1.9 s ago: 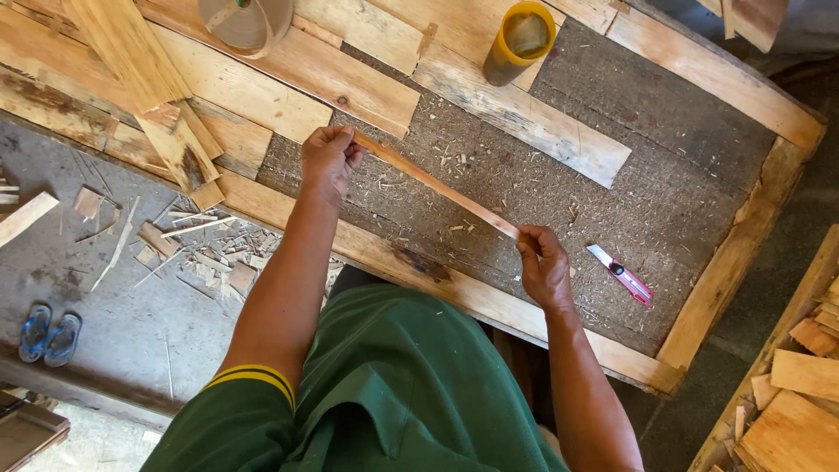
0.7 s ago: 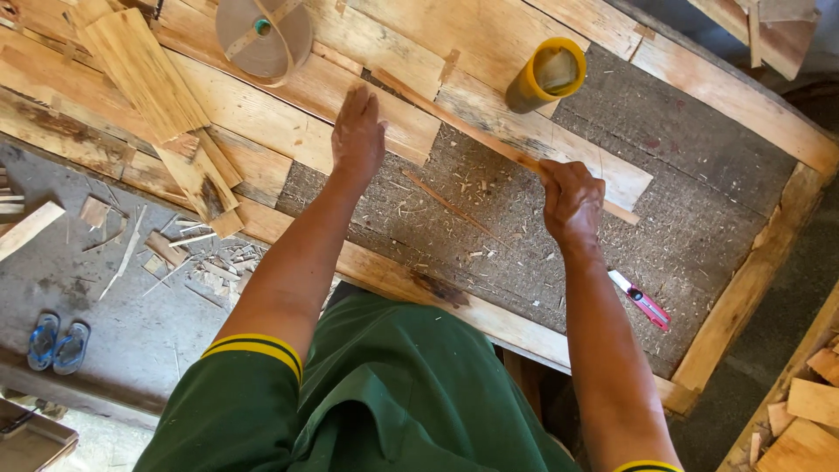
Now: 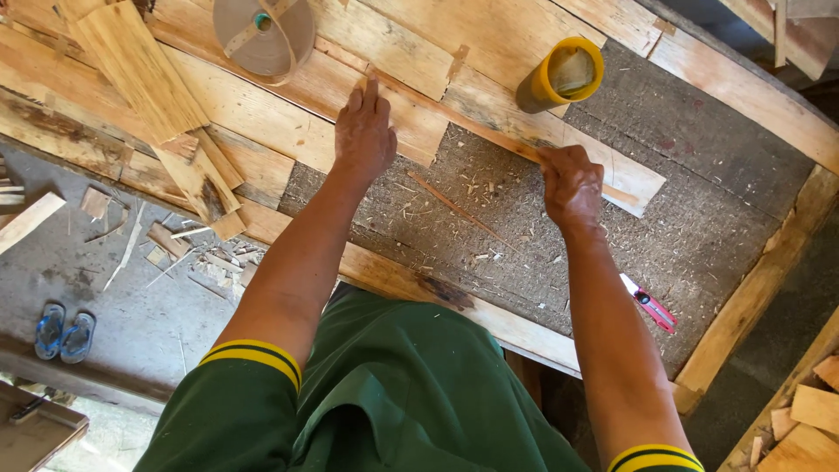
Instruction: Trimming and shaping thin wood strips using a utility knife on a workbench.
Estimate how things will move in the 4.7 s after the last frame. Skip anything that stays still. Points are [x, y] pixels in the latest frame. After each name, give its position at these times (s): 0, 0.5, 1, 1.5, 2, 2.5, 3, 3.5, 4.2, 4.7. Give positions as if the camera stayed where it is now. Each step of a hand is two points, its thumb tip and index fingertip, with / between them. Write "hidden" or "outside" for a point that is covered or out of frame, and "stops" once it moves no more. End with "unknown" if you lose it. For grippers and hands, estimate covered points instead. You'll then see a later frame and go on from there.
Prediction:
long thin wood strip: [505, 139] [491, 133] [489, 130] [489, 132] [490, 130] [489, 129] [491, 130] [503, 135] [534, 208] [530, 208]
red utility knife: [649, 305] [649, 305] [649, 305] [649, 305] [649, 305] [649, 305] [649, 305] [649, 305] [649, 305] [631, 304]
left hand: [391, 132]/[377, 99] [387, 131]/[391, 83] [387, 128]/[392, 80] [387, 128]/[392, 81] [387, 127]/[392, 81] [387, 126]/[391, 77] [386, 126]/[393, 78] [386, 126]/[390, 72] [496, 217]/[503, 211] [501, 224]/[505, 220]
right hand: [546, 164]/[540, 152] [535, 157]/[537, 151] [533, 156]/[535, 152] [531, 157]/[538, 153] [533, 154]/[540, 149] [532, 157]/[538, 147] [537, 166]/[550, 143] [552, 162]/[553, 157] [635, 279]/[635, 261] [642, 319]/[645, 301]

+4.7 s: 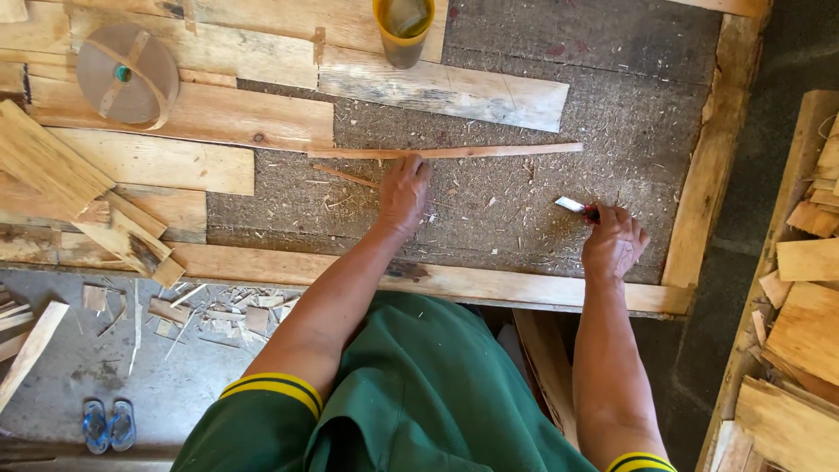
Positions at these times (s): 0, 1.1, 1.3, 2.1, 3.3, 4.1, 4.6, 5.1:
long thin wood strip: [446, 152] [445, 150] [478, 143] [568, 118] [580, 99] [582, 97] [555, 161] [507, 205]
red utility knife: [594, 214] [598, 215] [622, 218] [565, 197] [572, 178] [594, 161] [629, 190] [632, 187]
left hand: [424, 178]/[425, 172] [419, 153]/[424, 150] [442, 170]/[451, 167] [527, 147]/[538, 146] [540, 180]/[556, 168] [549, 183]/[571, 163] [571, 184]/[579, 178] [544, 201]/[554, 200]
right hand: [603, 224]/[600, 205] [585, 220]/[593, 216] [601, 213]/[606, 210] [546, 199]/[550, 194] [567, 189]/[586, 166] [573, 169]/[574, 171] [609, 202]/[614, 200] [617, 200]/[607, 191]

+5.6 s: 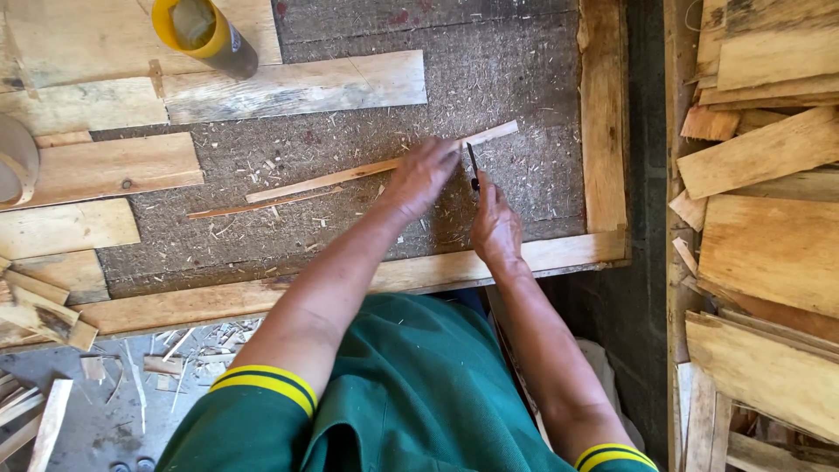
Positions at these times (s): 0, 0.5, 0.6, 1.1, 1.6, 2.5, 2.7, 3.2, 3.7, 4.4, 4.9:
long thin wood strip: [383, 165] [382, 161] [380, 162] [381, 162] [377, 158] [379, 158] [378, 157] [376, 155] [372, 156] [322, 160] [391, 91]
red utility knife: [476, 181] [466, 165] [465, 164] [463, 163] [463, 173] [460, 157] [458, 154] [465, 168] [496, 173] [486, 175] [477, 177]
short wood offcut: hidden hidden hidden hidden hidden hidden hidden hidden hidden [450, 172] [469, 186]
left hand: [441, 168]/[457, 152] [446, 178]/[454, 149] [445, 176]/[456, 144] [444, 178]/[453, 153] [439, 173]/[453, 145] [440, 172]/[454, 145] [440, 171]/[454, 147] [438, 170]/[454, 141] [443, 134]/[452, 132] [453, 184]/[455, 191] [445, 237]/[440, 236]
right hand: [489, 213]/[486, 171] [478, 205]/[478, 160] [478, 206]/[478, 160] [483, 209]/[476, 165] [483, 212]/[479, 175] [482, 194]/[479, 159] [480, 190]/[474, 158] [489, 204]/[480, 180] [499, 192]/[510, 178] [470, 178]/[471, 186] [471, 188]/[465, 186]

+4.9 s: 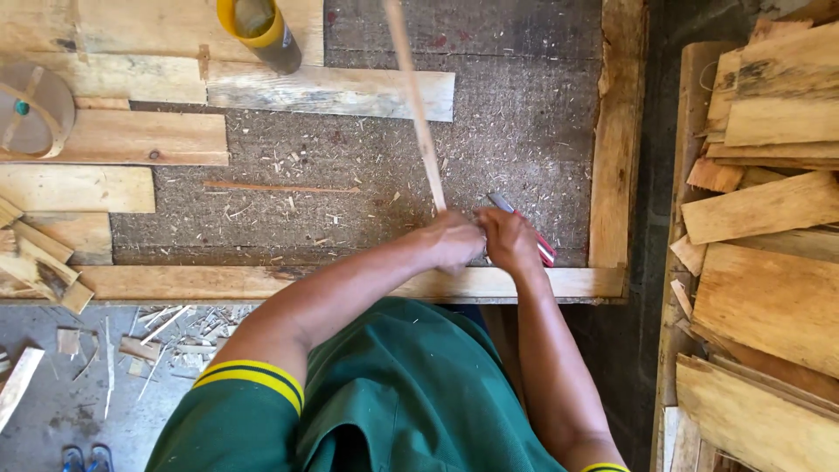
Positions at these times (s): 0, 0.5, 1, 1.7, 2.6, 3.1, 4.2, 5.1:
long thin wood strip: [419, 118] [469, 104] [468, 106] [468, 114] [468, 116] [467, 115] [465, 116] [463, 122]
red utility knife: [524, 229] [524, 229] [524, 229] [547, 196] [509, 202] [500, 199] [485, 203] [481, 218]
left hand: [456, 261]/[451, 259] [465, 231]/[464, 235] [451, 196]/[456, 160] [465, 211]/[464, 163] [457, 207]/[465, 159] [458, 209]/[464, 159] [451, 206]/[463, 159] [458, 206]/[460, 155]
right hand: [486, 216]/[480, 213] [461, 170]/[462, 169] [496, 167]/[502, 172] [514, 215]/[524, 212] [480, 227]/[487, 197] [475, 224]/[484, 193] [476, 231]/[478, 198] [477, 250]/[477, 216]

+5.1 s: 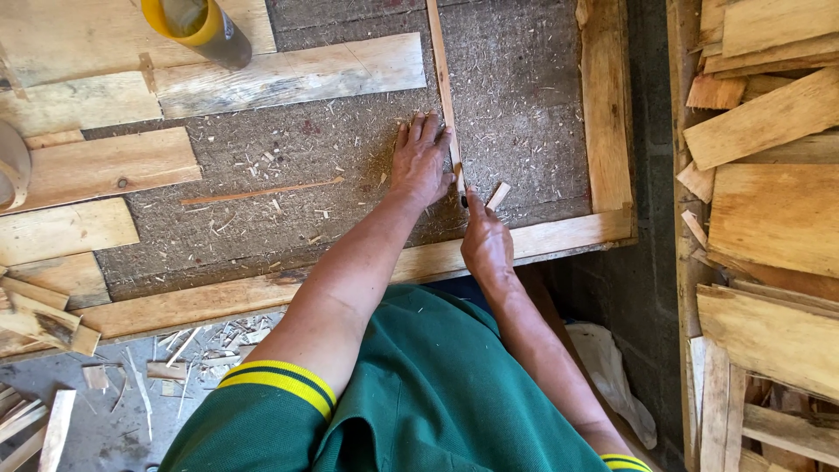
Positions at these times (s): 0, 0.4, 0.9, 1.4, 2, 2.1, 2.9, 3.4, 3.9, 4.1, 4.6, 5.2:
long thin wood strip: [444, 89] [443, 85] [442, 81] [442, 69] [437, 74] [440, 76] stops
red utility knife: [464, 197] [464, 207] [469, 219] [488, 201] [437, 7] outside outside outside outside [433, 1] [455, 47] outside
right hand: [477, 225]/[473, 188] [477, 237]/[472, 199] [481, 240]/[474, 209] [497, 228]/[491, 205] [445, 30]/outside [449, 36]/outside [448, 30]/outside [450, 22]/outside [442, 33]/outside [450, 45]/outside [455, 74]/[456, 41] [462, 21]/outside

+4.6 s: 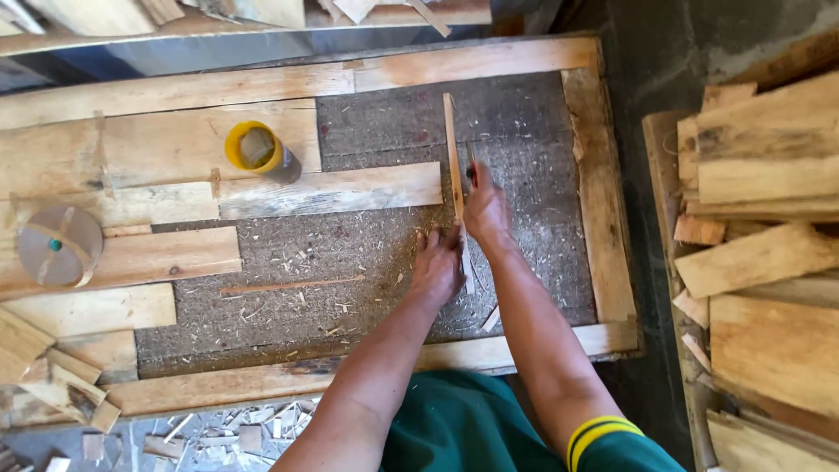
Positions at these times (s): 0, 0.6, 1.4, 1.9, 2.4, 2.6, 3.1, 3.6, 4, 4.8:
red utility knife: [473, 172] [472, 124] [457, 126] [457, 140] [494, 206] [487, 219] [467, 186] [468, 207] [483, 260] [495, 283]
right hand: [473, 194]/[474, 167] [479, 150]/[485, 117] [467, 153]/[468, 111] [467, 173]/[469, 128] [495, 232]/[492, 194] [495, 240]/[493, 209] [466, 222]/[478, 174] [476, 228]/[480, 197] [485, 287]/[491, 251] [500, 310]/[508, 276]

